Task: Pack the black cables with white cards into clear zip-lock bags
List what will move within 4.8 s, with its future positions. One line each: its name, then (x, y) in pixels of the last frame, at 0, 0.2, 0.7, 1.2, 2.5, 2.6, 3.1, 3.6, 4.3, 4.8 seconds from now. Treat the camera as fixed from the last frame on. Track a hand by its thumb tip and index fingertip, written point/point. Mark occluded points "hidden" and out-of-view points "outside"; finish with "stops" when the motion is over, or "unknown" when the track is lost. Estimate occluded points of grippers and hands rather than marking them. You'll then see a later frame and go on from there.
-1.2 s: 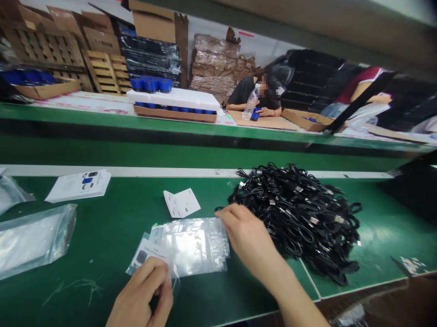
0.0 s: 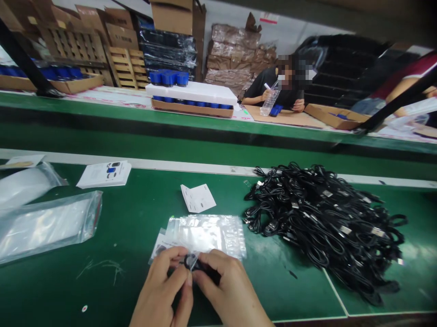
clear zip-lock bag: (171, 251) (171, 244) (182, 266) (185, 294) (201, 280) (200, 278) (199, 285) (199, 300) (164, 309) hidden
folded white card: (164, 247) (164, 238) (173, 259) (181, 296) (201, 283) hidden hidden hidden hidden hidden
coiled black cable: (199, 266) (195, 276) (182, 267) (182, 294) (201, 282) (200, 281) (199, 293) (198, 312) (160, 314) hidden
left hand: (183, 276)/(190, 280) (180, 275)/(187, 279) (185, 282)/(195, 298) (186, 303)/(195, 253) (191, 260)/(194, 273) (191, 272)/(191, 270) (199, 266)/(200, 270) (202, 276)/(200, 295) (161, 272)/(163, 292) unknown
right hand: (201, 272)/(190, 274) (206, 295)/(181, 264) (203, 273)/(194, 285) (204, 294)/(187, 299) (205, 266)/(201, 256) (197, 275)/(191, 274) (209, 265)/(205, 280) (207, 275)/(208, 292) (195, 287)/(191, 285) (204, 275)/(197, 263)

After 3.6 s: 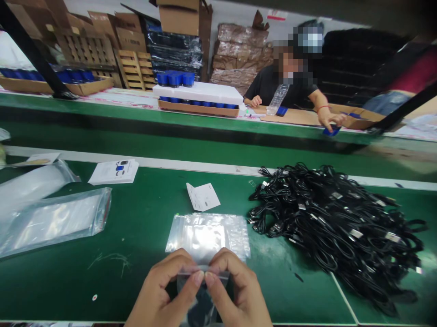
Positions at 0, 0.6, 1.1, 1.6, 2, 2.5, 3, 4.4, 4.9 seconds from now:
clear zip-lock bag: (202, 295) (168, 302) hidden hidden hidden hidden hidden hidden hidden
coiled black cable: (201, 307) (164, 307) hidden hidden hidden hidden hidden hidden hidden
clear zip-lock bag: hidden hidden (198, 246) (202, 246) (199, 249) (198, 256) (188, 261) (176, 265) (173, 269)
left hand: (205, 272)/(203, 291) (166, 267)/(168, 286) unknown
right hand: (210, 271)/(211, 288) (198, 282)/(194, 280) (207, 272)/(201, 260) (220, 258)/(211, 258) (217, 272)/(209, 276) (212, 275)/(208, 254) (198, 282)/(222, 267) (209, 268)/(204, 283) (197, 244)/(195, 230)

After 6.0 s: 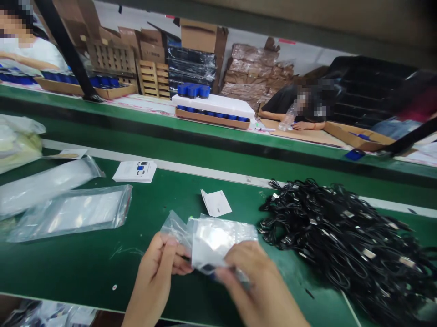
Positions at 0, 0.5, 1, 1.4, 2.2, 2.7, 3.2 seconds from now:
clear zip-lock bag: (178, 233) (171, 222) (189, 232) (185, 238) (191, 254) stops
folded white card: (208, 254) (193, 280) (202, 273) (209, 268) (189, 254) (187, 246) (186, 247)
coiled black cable: hidden hidden hidden hidden hidden (276, 212) (234, 270)
left hand: (178, 237)/(181, 251) (167, 237)/(171, 247) (182, 245)/(180, 265) (197, 257)/(194, 276) unknown
right hand: (221, 257)/(222, 273) (187, 297)/(197, 270) unknown

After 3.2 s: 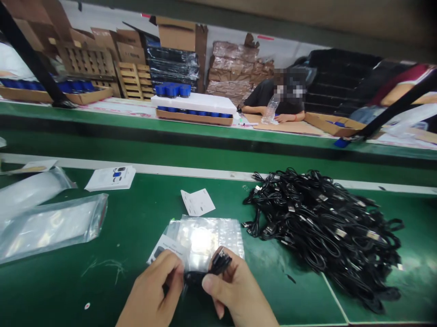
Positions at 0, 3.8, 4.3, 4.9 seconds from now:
clear zip-lock bag: (169, 256) (185, 283) (192, 278) (188, 281)
coiled black cable: (208, 270) (186, 286) (189, 281) (183, 285)
left hand: (180, 267)/(178, 285) (179, 264)/(181, 272) unknown
right hand: (201, 283)/(209, 276) (201, 263)/(198, 275) (198, 272)/(190, 275) (201, 274)/(188, 285)

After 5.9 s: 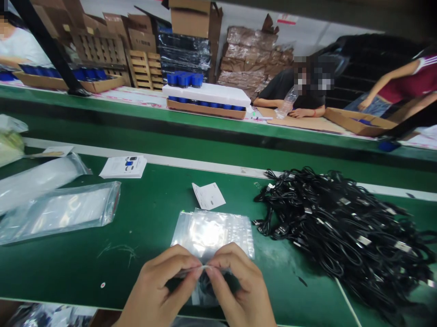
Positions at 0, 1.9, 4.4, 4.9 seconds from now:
clear zip-lock bag: hidden (200, 244) (176, 248) (177, 247)
right hand: (212, 267)/(206, 274) (211, 271)/(206, 257) (202, 282)/(188, 286) (205, 270)/(200, 279)

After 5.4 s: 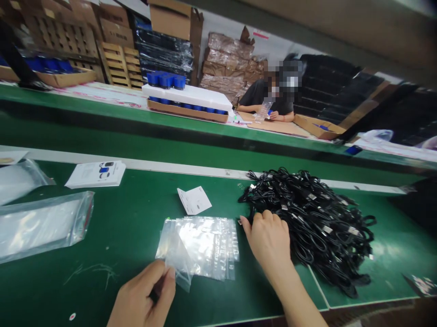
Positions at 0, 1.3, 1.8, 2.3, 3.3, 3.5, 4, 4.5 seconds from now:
clear zip-lock bag: (176, 258) (178, 254) (176, 252) (141, 237) (150, 235) (163, 238) (165, 250) (169, 275)
folded white card: (195, 201) (195, 201) (190, 200) (175, 260) (185, 283) (183, 292) (181, 266) (161, 266)
coiled black cable: (246, 221) (216, 277) (236, 236) stops
left hand: (176, 271)/(167, 295) (180, 273)/(183, 280) (174, 266)/(175, 276) (140, 240)/(147, 258) (148, 248)/(153, 260) (159, 255)/(159, 270) (177, 282)/(182, 285) (179, 287)/(185, 298)
right hand: (246, 217)/(251, 225) (221, 275)/(217, 274) (183, 222)/(189, 200) (182, 281)/(184, 293) (183, 291)/(180, 303) (199, 292)/(188, 289) (196, 284)/(186, 298) (194, 272)/(188, 268)

